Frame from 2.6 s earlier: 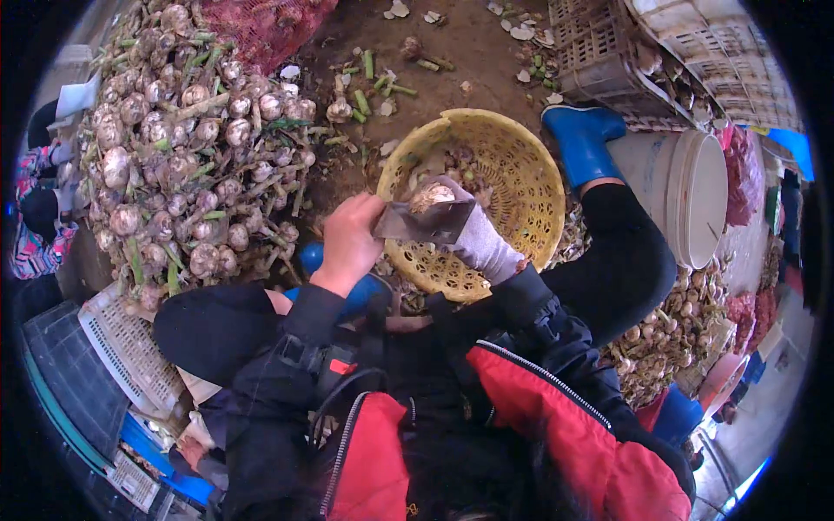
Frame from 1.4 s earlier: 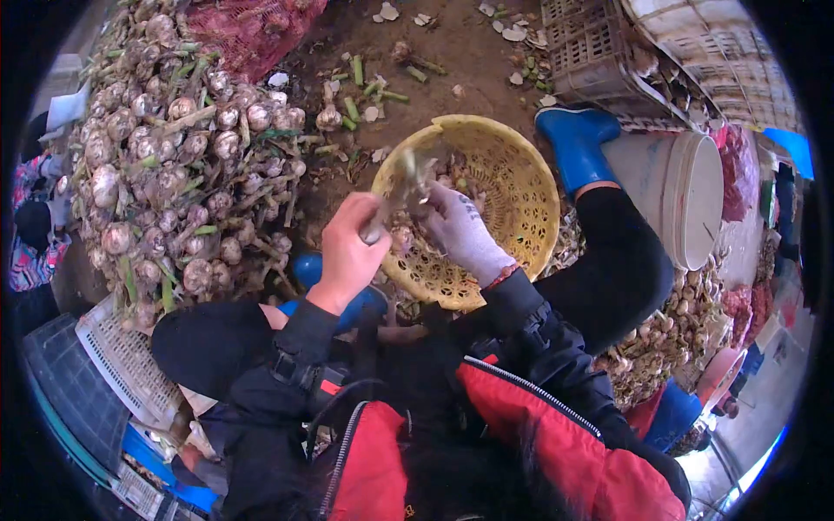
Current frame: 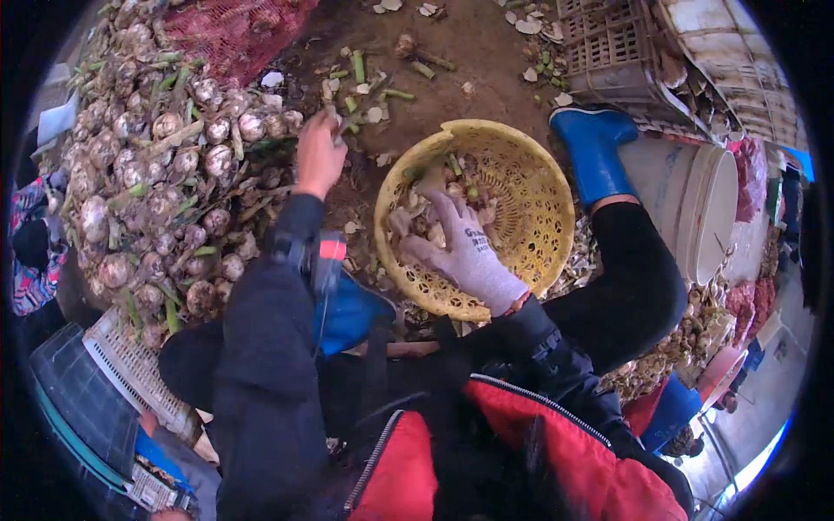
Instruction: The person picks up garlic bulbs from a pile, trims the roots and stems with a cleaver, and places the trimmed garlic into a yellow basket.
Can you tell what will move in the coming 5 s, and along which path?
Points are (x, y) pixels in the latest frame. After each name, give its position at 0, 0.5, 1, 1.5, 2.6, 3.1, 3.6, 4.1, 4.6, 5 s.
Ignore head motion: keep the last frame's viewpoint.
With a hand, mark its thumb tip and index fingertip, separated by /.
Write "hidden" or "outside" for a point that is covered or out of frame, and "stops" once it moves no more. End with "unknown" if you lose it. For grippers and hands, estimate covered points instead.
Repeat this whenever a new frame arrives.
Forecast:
steel cleaver: hidden (349, 162) (449, 300) (402, 255) (356, 220) (434, 271) (362, 216) (314, 159) (306, 168) (344, 180)
garlic bulb: (331, 121) (413, 225) (434, 276) (418, 278) hidden hidden hidden hidden hidden hidden
garlic bulb: hidden hidden hidden hidden (400, 250) (425, 255) (443, 235) hidden hidden hidden
left hand: (337, 143)/(335, 122) (388, 219)/(395, 212) (392, 303)/(390, 292) (393, 296)/(399, 267) (384, 275)/(381, 261) (382, 288)/(383, 274) (398, 285)/(390, 278) (288, 193)/(287, 179) (316, 198)/(300, 186) (356, 226)/(345, 218)
right hand: (412, 246)/(429, 193) (406, 250)/(414, 186) (417, 312)/(422, 255) (410, 269)/(410, 228) (400, 277)/(394, 231) (414, 308)/(423, 244) (422, 250)/(432, 219) (416, 259)/(429, 210) (398, 261)/(411, 218) (401, 258)/(412, 220)

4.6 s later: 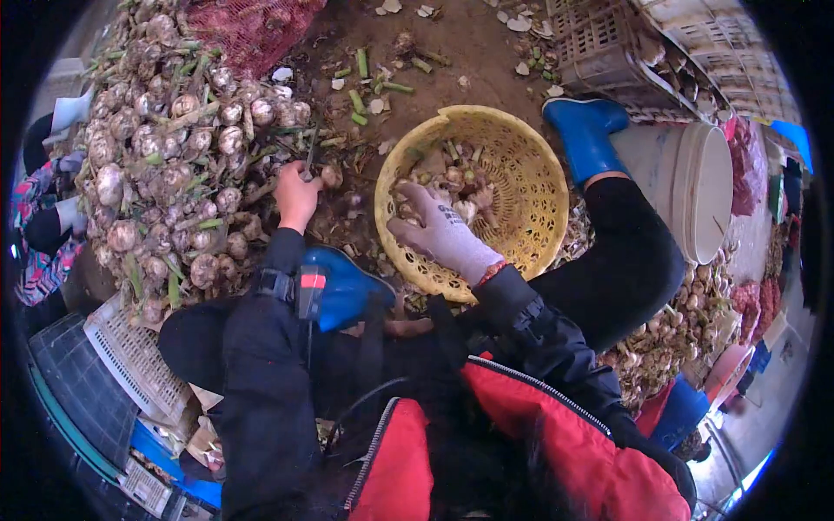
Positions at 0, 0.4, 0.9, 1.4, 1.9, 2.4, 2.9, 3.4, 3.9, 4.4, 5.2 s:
steel cleaver: (311, 150) (346, 156) (411, 170) (438, 249) (341, 190) (394, 227) (358, 180) (328, 144) (444, 249) (327, 174) (296, 156)
garlic bulb: hidden hidden (390, 203) (414, 216) (428, 206) (457, 179) (450, 182) hidden hidden hidden hidden
garlic bulb: (331, 175) (331, 175) (331, 175) (331, 175) (331, 175) (331, 175) (331, 175) (349, 170) (419, 208) (405, 218) (453, 175)
left hand: (320, 177)/(305, 167) (357, 208)/(348, 202) (378, 212)/(370, 194) (380, 253)/(382, 239) (342, 229)/(339, 211) (397, 274)/(398, 263) (370, 234)/(365, 216) (358, 177)/(341, 173) (382, 253)/(383, 237) (362, 240)/(365, 219) (288, 186)/(283, 173)
right hand: (393, 224)/(406, 188) (397, 222)/(408, 190) (389, 227)/(388, 180) (394, 248)/(404, 202) (401, 234)/(407, 186) (437, 186)/(440, 160) (457, 157)/(427, 184) (396, 210)/(414, 159) (401, 246)/(412, 195) (395, 256)/(399, 199) (413, 216)/(420, 181)

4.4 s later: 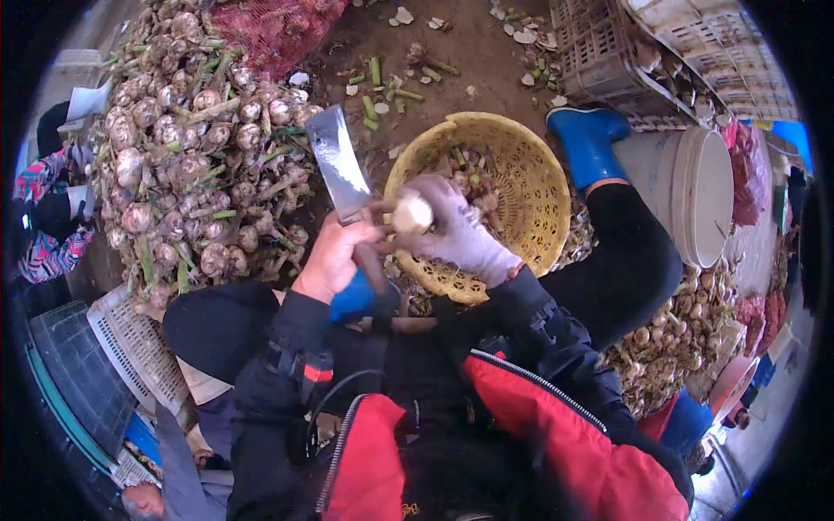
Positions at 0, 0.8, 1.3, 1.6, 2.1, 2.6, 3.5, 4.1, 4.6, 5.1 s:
steel cleaver: (340, 167) (313, 147) (293, 133) (401, 189) (342, 158) (438, 251) (383, 142) (440, 219) (413, 214) (402, 186)
garlic bulb: (412, 214) (460, 177) stops
garlic bulb: hidden hidden (366, 180) (412, 216) (412, 204) (429, 211) (410, 203) stops
garlic bulb: hidden hidden hidden hidden (379, 154) (379, 154) (377, 155) (429, 186) (426, 199) (412, 226)
left hand: (370, 231)/(374, 211) (301, 184)/(297, 171) (351, 189)/(342, 185) (367, 225)/(366, 208) (383, 226)/(387, 204) (385, 244)/(384, 228) (381, 162)/(374, 149) (385, 223)/(390, 204) (373, 226)/(372, 211) (387, 228)/(395, 204)
right hand: (401, 245)/(407, 192) (419, 210)/(428, 179) (384, 217)/(386, 180) (401, 217)/(401, 203) (405, 228)/(405, 185) (410, 246)/(412, 191) (418, 213)/(437, 165) (413, 226)/(421, 175) (415, 242)/(416, 198) (409, 206)/(405, 191)

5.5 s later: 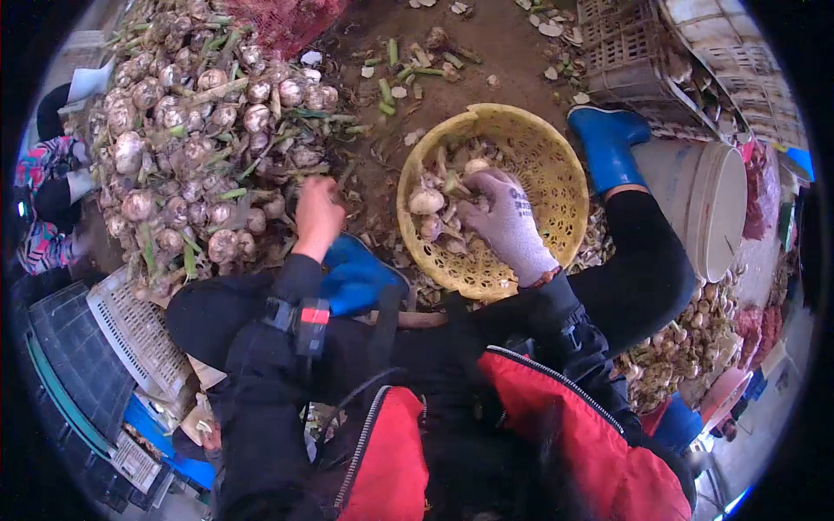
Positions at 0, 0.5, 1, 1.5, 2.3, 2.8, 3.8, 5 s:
steel cleaver: (343, 178) (302, 131) (328, 140) (370, 160) (343, 137) (470, 258) (422, 223) hidden
garlic bulb: hidden hidden hidden hidden (370, 137) (453, 218) (452, 256) hidden
left hand: (329, 202)/(329, 186) (288, 164)/(282, 151) (326, 161)/(315, 152) (355, 185)/(344, 173) (369, 185)/(365, 171) (412, 261)/(409, 251) (414, 268)/(412, 245) (385, 183)/(378, 172)
right hand: (456, 208)/(463, 185) (424, 227)/(431, 196) (424, 214)/(435, 185) (424, 219)/(431, 192) (410, 210)/(418, 180) (435, 271)/(439, 199) (445, 252)/(433, 227) (513, 132)/(523, 120)

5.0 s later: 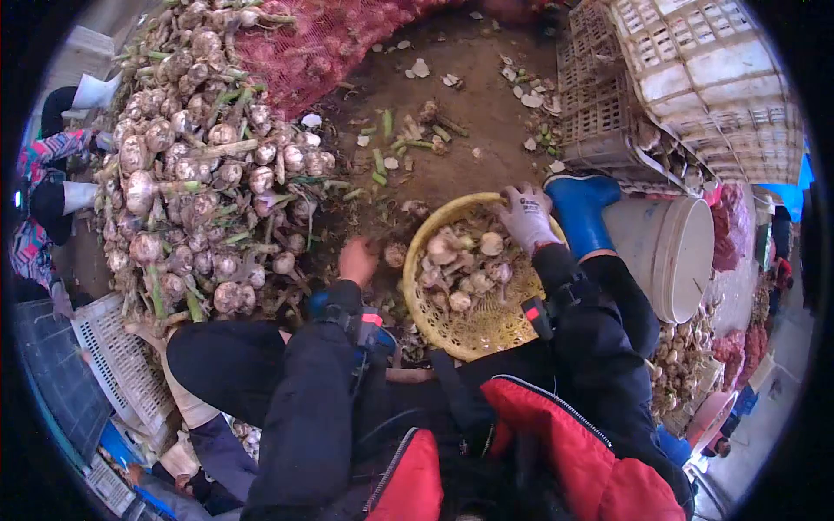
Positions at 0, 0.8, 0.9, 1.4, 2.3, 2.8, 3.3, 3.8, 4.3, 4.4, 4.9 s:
steel cleaver: hidden (460, 311) (424, 285) (437, 271) (403, 216) (459, 306) (374, 237) (398, 240) (419, 243) (424, 243) (464, 306)
large garlic bulb: hidden hidden hidden hidden (434, 250) (448, 261) (424, 286) (454, 297) (439, 305) stops
small garlic bulb: hidden hidden hidden hidden hidden hidden hidden hidden (409, 202) (442, 236) (460, 284)
left hand: (376, 249)/(369, 239) (414, 314)/(416, 301) (396, 302)/(394, 291) (410, 297)/(411, 289) (426, 272)/(418, 254) (417, 312)/(420, 299) (404, 301)/(416, 279) (377, 274)/(379, 259) (412, 213)/(411, 196) (435, 251)/(437, 230) (420, 306)/(423, 294)
right hand: (494, 208)/(503, 195) (433, 320)/(443, 275) (437, 325)/(444, 280) (439, 286)/(432, 277) (427, 288)/(446, 235) (443, 320)/(455, 259) (433, 325)/(448, 263) (457, 300)/(448, 281) (453, 257)/(465, 229) (448, 262)/(450, 228) (445, 321)/(453, 267)

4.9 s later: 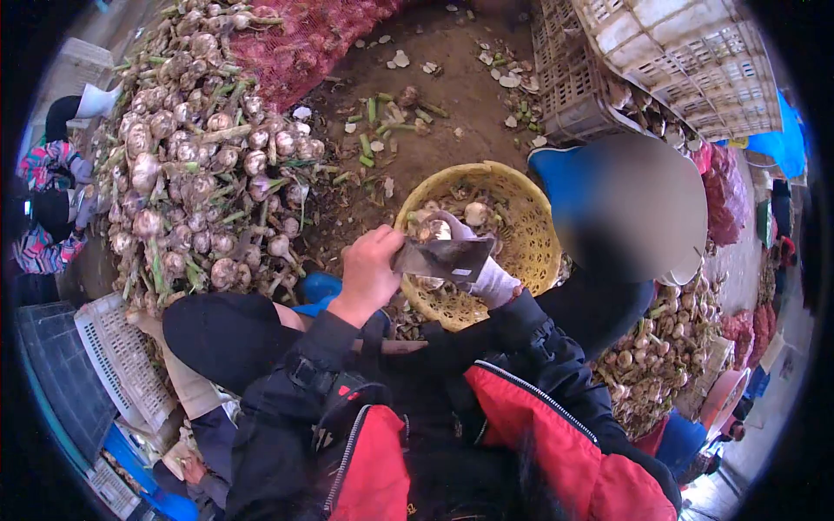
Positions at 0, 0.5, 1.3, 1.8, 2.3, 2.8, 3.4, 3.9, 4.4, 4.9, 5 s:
steel cleaver: (443, 258) (410, 210) (426, 231) (390, 206) (353, 181) (431, 271) (402, 234) (321, 204) (361, 175) (447, 281) (442, 278)
small garlic bulb: (435, 232) (424, 221) (426, 256) hidden hidden hidden hidden hidden hidden hidden hidden
garlic bulb: hidden hidden hidden hidden (408, 229) (428, 245) (422, 258) hidden hidden hidden hidden
garlic bulb: hidden hidden hidden hidden (290, 224) (290, 224) (290, 224) (290, 219) (412, 210) (437, 242) (437, 245)
left hand: (400, 260)/(401, 246) (405, 259)/(411, 237) (398, 259)/(394, 241) (290, 233)/(285, 230) (386, 248)/(390, 223) (387, 276)/(385, 264) (391, 266)/(396, 244) (301, 230)/(301, 221) (391, 221)/(385, 219) (392, 274)/(399, 262) (394, 274)/(399, 261)
right hand: (422, 269)/(427, 216) (429, 235)/(427, 222) (419, 238)/(413, 240) (436, 235)/(443, 210) (403, 257)/(408, 210) (412, 280)/(418, 235) (411, 254)/(405, 236) (430, 238)/(442, 203) (406, 244)/(416, 198) (417, 268)/(420, 228) (424, 276)/(423, 232)

